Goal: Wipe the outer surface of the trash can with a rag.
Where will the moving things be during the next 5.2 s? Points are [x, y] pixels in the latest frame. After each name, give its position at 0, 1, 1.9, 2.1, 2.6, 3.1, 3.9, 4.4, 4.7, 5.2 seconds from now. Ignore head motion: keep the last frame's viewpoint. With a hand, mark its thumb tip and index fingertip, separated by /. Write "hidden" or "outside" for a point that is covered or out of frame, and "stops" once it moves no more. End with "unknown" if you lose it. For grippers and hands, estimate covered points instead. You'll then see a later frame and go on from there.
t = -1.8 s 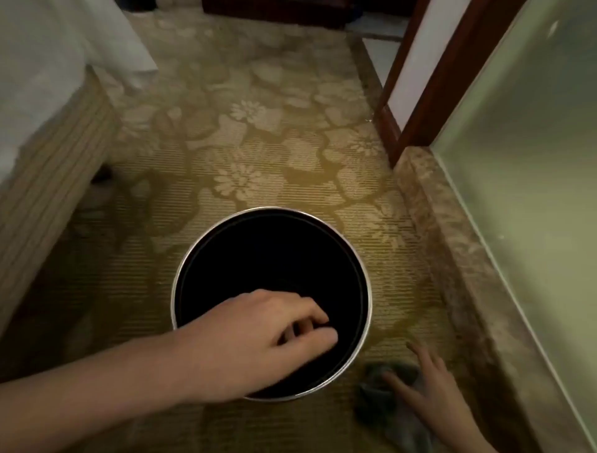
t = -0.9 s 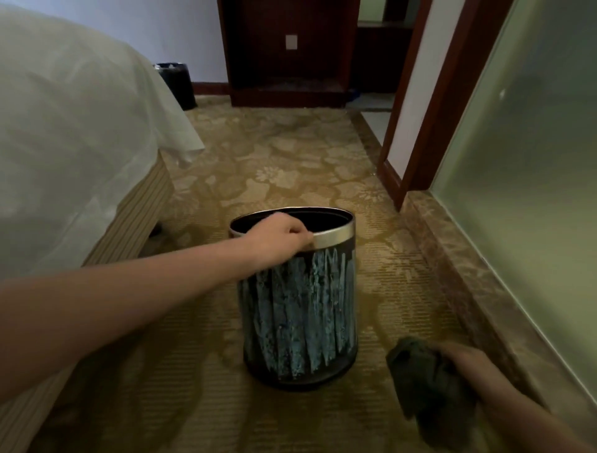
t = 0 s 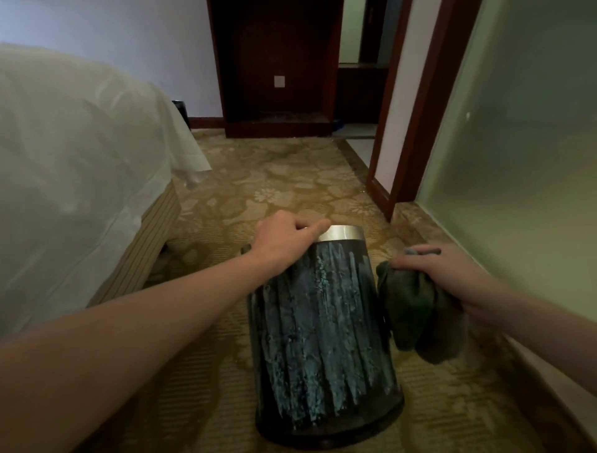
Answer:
black round trash can with silver rim: [321, 334] [311, 442] [296, 376] [295, 382] [292, 387] [294, 381] [284, 378] [277, 369] stops
gray-green rag: [420, 308] hidden [424, 361] [427, 380] [435, 358] [441, 380] [361, 439] outside [365, 413] outside
left hand: [331, 217]/[321, 240] [370, 328]/[346, 330] [318, 260]/[317, 276] [316, 262]/[318, 281] [311, 263]/[314, 284] [314, 262]/[319, 276] [298, 261]/[299, 271] [277, 255]/[271, 273] stops
right hand: [388, 262]/[388, 259] outside [429, 285]/[420, 290] [432, 286]/[420, 288] [437, 273]/[415, 263] [398, 290]/[403, 270] [328, 336]/[336, 331] [315, 361]/[317, 351] [312, 309]/[316, 305] [298, 352]/[296, 336]

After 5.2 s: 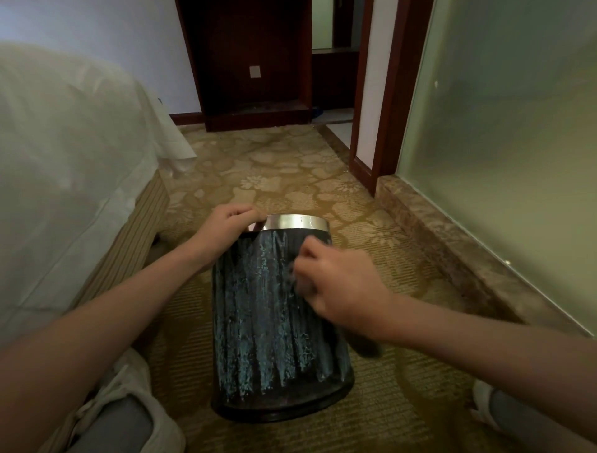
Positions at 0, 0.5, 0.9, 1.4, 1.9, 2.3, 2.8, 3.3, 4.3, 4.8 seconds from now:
gray-green rag: [342, 322] [341, 328] [340, 312] [347, 348] [341, 361] [343, 348] [346, 364] [341, 383] [336, 344] [342, 346]
right hand: [295, 292]/[292, 280] [293, 302]/[292, 290] [296, 285]/[297, 276] [305, 308]/[307, 302] [294, 331]/[298, 314] [290, 322]/[293, 296] [310, 334]/[315, 323] [314, 374]/[319, 359] [280, 305]/[282, 298] [290, 317]/[285, 307]

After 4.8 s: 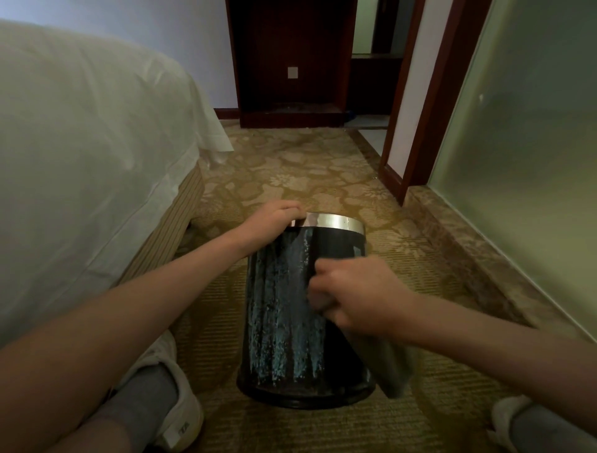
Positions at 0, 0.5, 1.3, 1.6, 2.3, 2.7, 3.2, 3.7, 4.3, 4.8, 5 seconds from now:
gray-green rag: [368, 344] [376, 347] [353, 296] [360, 315] [323, 309] [328, 297] [343, 377] [353, 390] [353, 437] [343, 420] [357, 362]
left hand: [305, 214]/[303, 229] [309, 212]/[304, 230] [311, 198]/[319, 217] [312, 198]/[318, 223] [310, 210]/[318, 221] [306, 209]/[315, 217] [305, 208]/[309, 218] [315, 207]/[322, 217] [314, 206]/[317, 218] [324, 209]/[324, 216] [328, 212]/[327, 227]
right hand: [320, 310]/[316, 300] [326, 302]/[319, 294] [315, 266]/[309, 252] [312, 271]/[307, 262] [328, 334]/[322, 320] [328, 325]/[328, 314] [331, 377]/[331, 366] [335, 390]/[339, 383] [319, 419]/[320, 405] [326, 422]/[327, 408] [327, 319]/[330, 317]

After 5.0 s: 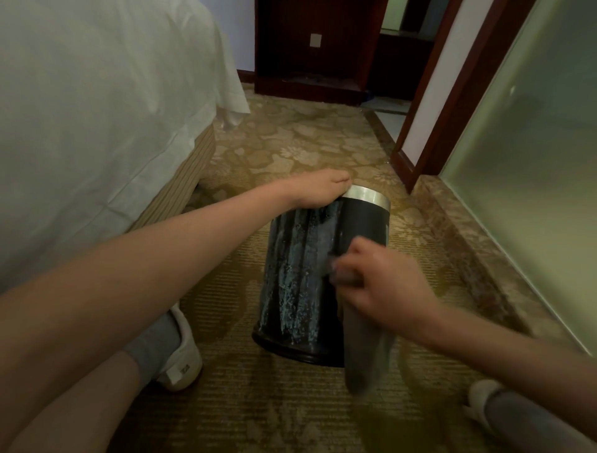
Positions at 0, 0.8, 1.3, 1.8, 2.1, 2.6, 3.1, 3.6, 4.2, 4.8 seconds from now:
black round trash can with silver rim: [324, 275] [328, 279] [328, 280] [333, 283] [333, 283] [333, 282] [333, 284] [333, 286] [338, 287] [347, 293]
gray-green rag: [362, 325] [337, 284] [336, 275] [361, 324] [362, 414] [342, 329] [354, 268] [373, 280] [346, 316] [378, 350]
left hand: [348, 183]/[344, 198] [357, 190]/[368, 190] [357, 189]/[368, 192] [368, 192]/[377, 194] [369, 191]/[379, 194] [361, 193]/[375, 196] [346, 193]/[372, 195] [341, 194]/[370, 198] [351, 195]/[364, 198] [368, 196]/[381, 203]
right hand: [337, 283]/[340, 282] [327, 294]/[327, 275] [330, 289]/[329, 272] [332, 286]/[339, 280] [331, 386]/[332, 374] [335, 333]/[331, 316] [350, 281]/[351, 263] [353, 267]/[357, 252] [349, 328]/[341, 306] [341, 310]/[338, 291]

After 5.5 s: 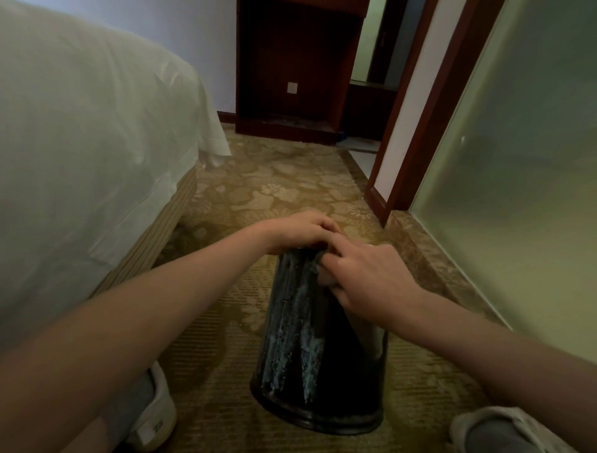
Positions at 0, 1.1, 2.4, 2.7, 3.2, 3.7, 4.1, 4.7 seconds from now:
black round trash can with silver rim: [324, 333] [326, 329] [324, 329] [292, 320] [288, 309] [290, 311] [291, 310] [298, 317]
gray-green rag: [357, 313] [360, 311] [354, 377] [359, 312] [349, 427] [349, 417] [314, 405] [318, 341]
left hand: [342, 238]/[348, 243] [341, 235]/[347, 240] [334, 236]/[322, 254] [329, 229]/[301, 236] [313, 222]/[308, 231] [315, 223]/[307, 235] [302, 223]/[301, 237] [305, 232]/[327, 234]
right hand: [333, 297]/[333, 279] [332, 273]/[334, 263] [327, 343]/[318, 329] [338, 279]/[336, 266] [319, 386]/[316, 380] [313, 388]/[311, 384] [311, 409]/[310, 399] [310, 340]/[299, 325]

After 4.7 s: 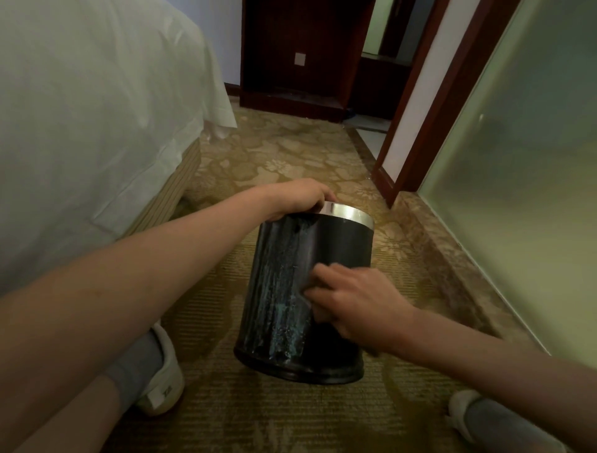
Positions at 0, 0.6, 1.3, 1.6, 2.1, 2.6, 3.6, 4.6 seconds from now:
black round trash can with silver rim: [307, 292] [308, 292] [308, 292] [310, 291] [314, 293] [316, 292] stops
gray-green rag: [328, 316] [355, 359] [341, 327] [343, 411] [341, 396] [354, 422] [342, 394] [335, 330]
left hand: [318, 206]/[340, 210] [316, 206]/[340, 207] [323, 206]/[344, 207] [328, 207]/[342, 206] [341, 206]/[351, 207] [345, 204]/[354, 202] [348, 208]/[358, 212] [328, 207]/[357, 209]
right hand: [320, 315]/[309, 300] [321, 334]/[314, 328] [320, 307]/[319, 294] [304, 377]/[303, 366] [319, 387]/[317, 376] [316, 383]/[315, 375] [303, 392]/[299, 375] [329, 327]/[329, 316]

